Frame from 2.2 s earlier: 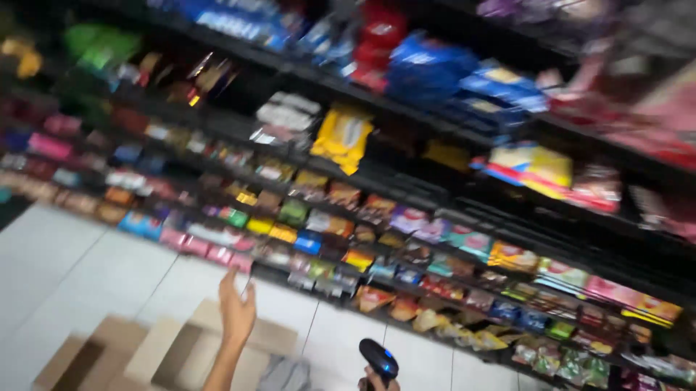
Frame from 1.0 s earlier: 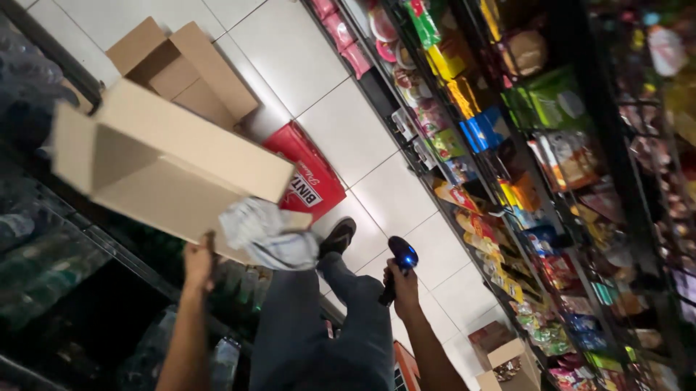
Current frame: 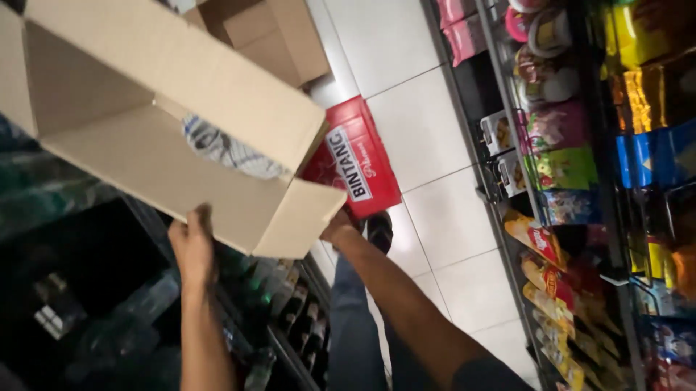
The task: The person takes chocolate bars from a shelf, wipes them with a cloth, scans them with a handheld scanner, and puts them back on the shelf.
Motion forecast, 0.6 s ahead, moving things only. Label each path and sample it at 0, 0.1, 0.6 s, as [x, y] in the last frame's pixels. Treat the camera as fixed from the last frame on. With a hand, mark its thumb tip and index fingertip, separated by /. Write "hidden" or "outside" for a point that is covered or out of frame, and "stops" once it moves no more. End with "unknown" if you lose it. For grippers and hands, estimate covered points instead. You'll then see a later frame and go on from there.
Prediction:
black handheld barcode scanner: [328, 233] [328, 236] [327, 255]
white and blue checked cloth: [231, 149] [230, 149] [258, 142]
long plain open cardboard box: [163, 130] [163, 123] [206, 109]
red Bintang crate: [353, 161] [354, 159] [380, 190]
left hand: [197, 208]/[209, 205] [195, 210]/[206, 208] [212, 195]/[220, 199]
right hand: [307, 224]/[303, 211] [303, 219]/[301, 205] [340, 247]/[329, 232]

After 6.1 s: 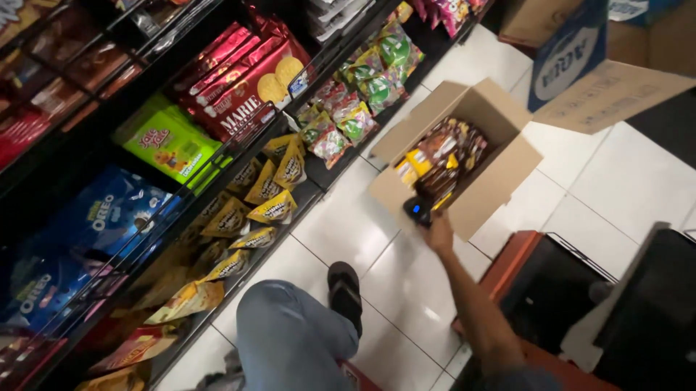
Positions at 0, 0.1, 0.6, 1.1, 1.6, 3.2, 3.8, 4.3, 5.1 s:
black handheld barcode scanner: [419, 211] [412, 249] [385, 337] [329, 333] outside hidden hidden hidden outside
white and blue checked cloth: hidden [225, 376] outside outside outside hidden [337, 121] [275, 212] outside
open cardboard box of chocolate snacks: [455, 157] [449, 196] [423, 284] [379, 355] outside stops
right hand: [418, 226]/[429, 209] [412, 262]/[422, 245] [385, 359]/[389, 339] [315, 361]/[328, 334] outside unknown

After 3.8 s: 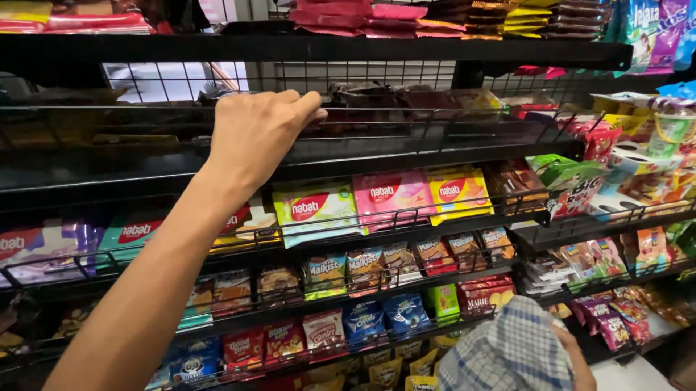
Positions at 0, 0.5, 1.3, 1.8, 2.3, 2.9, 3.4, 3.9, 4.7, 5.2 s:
white and blue checked cloth: [509, 350] [484, 363] outside outside outside outside [488, 375] outside outside outside
black wire shelf rail: [294, 128] [316, 262] outside outside outside outside outside outside outside outside
left hand: [323, 113]/[298, 112] [334, 266]/[318, 269] outside outside outside outside outside outside outside outside

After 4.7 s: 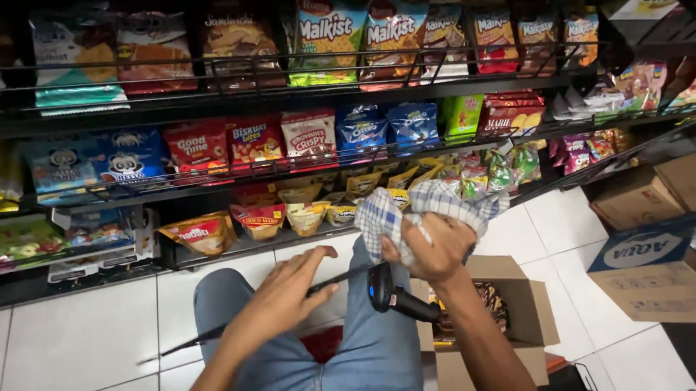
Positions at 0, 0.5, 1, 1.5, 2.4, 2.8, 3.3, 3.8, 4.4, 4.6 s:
white and blue checked cloth: [426, 215] [417, 217] [473, 175] [519, 140] [383, 212] [373, 210] [347, 215] [408, 218] [452, 169] [479, 147]
black wire shelf rail: [353, 274] [341, 271] [339, 260] [335, 263] [291, 257] [289, 250] [274, 175] [389, 127] [348, 226] [347, 231]
left hand: [337, 286]/[334, 259] [346, 280]/[340, 249] [324, 289]/[322, 255] [297, 301]/[293, 265] [315, 267]/[320, 233] [328, 280]/[320, 276] [308, 228]/[313, 217] [286, 205]/[288, 189] [293, 254]/[291, 240] [288, 260]/[290, 244]
right hand: [388, 231]/[404, 219] [371, 244]/[377, 217] [438, 204]/[448, 185] [501, 155]/[512, 139] [350, 236]/[365, 216] [345, 230]/[362, 217] [338, 222]/[345, 199] [417, 224]/[421, 208] [427, 160]/[445, 149] [452, 150]/[472, 139]

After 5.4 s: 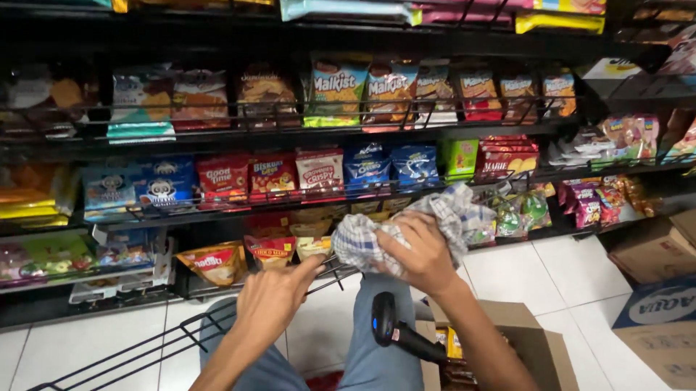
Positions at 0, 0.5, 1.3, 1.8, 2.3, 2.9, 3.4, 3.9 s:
white and blue checked cloth: [411, 230] [471, 275] outside stops
black wire shelf rail: [310, 280] [265, 288] [328, 253] [385, 159] [57, 155] outside outside outside
left hand: [313, 278]/[317, 259] [271, 285]/[280, 262] [313, 262]/[323, 239] [314, 216]/[328, 208] [235, 169]/[262, 147] [273, 218]/[304, 189] unknown
right hand: [380, 250]/[390, 228] [452, 278]/[479, 254] [396, 330]/[397, 305] [343, 251]/[338, 224] [329, 188]/[323, 178] outside outside outside

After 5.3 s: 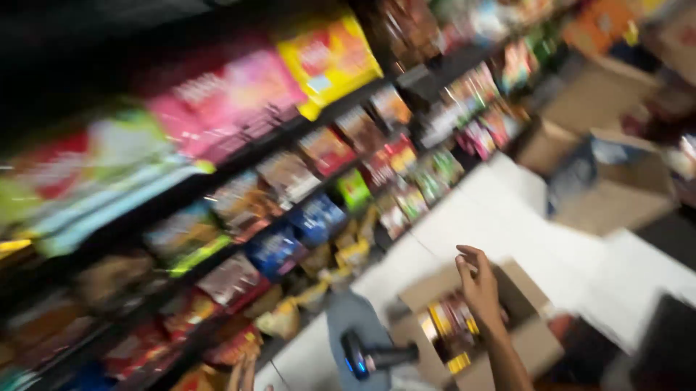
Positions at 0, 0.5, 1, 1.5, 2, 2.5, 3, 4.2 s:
white and blue checked cloth: outside outside outside outside outside outside outside [316, 328]
brown Wafello wafer pack: hidden hidden [447, 346] [448, 332] [406, 305] [352, 356] [326, 349] outside
left hand: [258, 371]/[240, 349] [276, 388]/[266, 361] outside outside [348, 319]/[373, 314] [317, 331]/[362, 313] [290, 338]/[320, 311] [311, 386]/[334, 367]
right hand: [460, 262]/[459, 249] [463, 362]/[460, 362] [436, 361]/[444, 343] [448, 338]/[450, 332] [433, 314]/[446, 316] [426, 386]/[418, 358] outside [310, 378]/[294, 348]

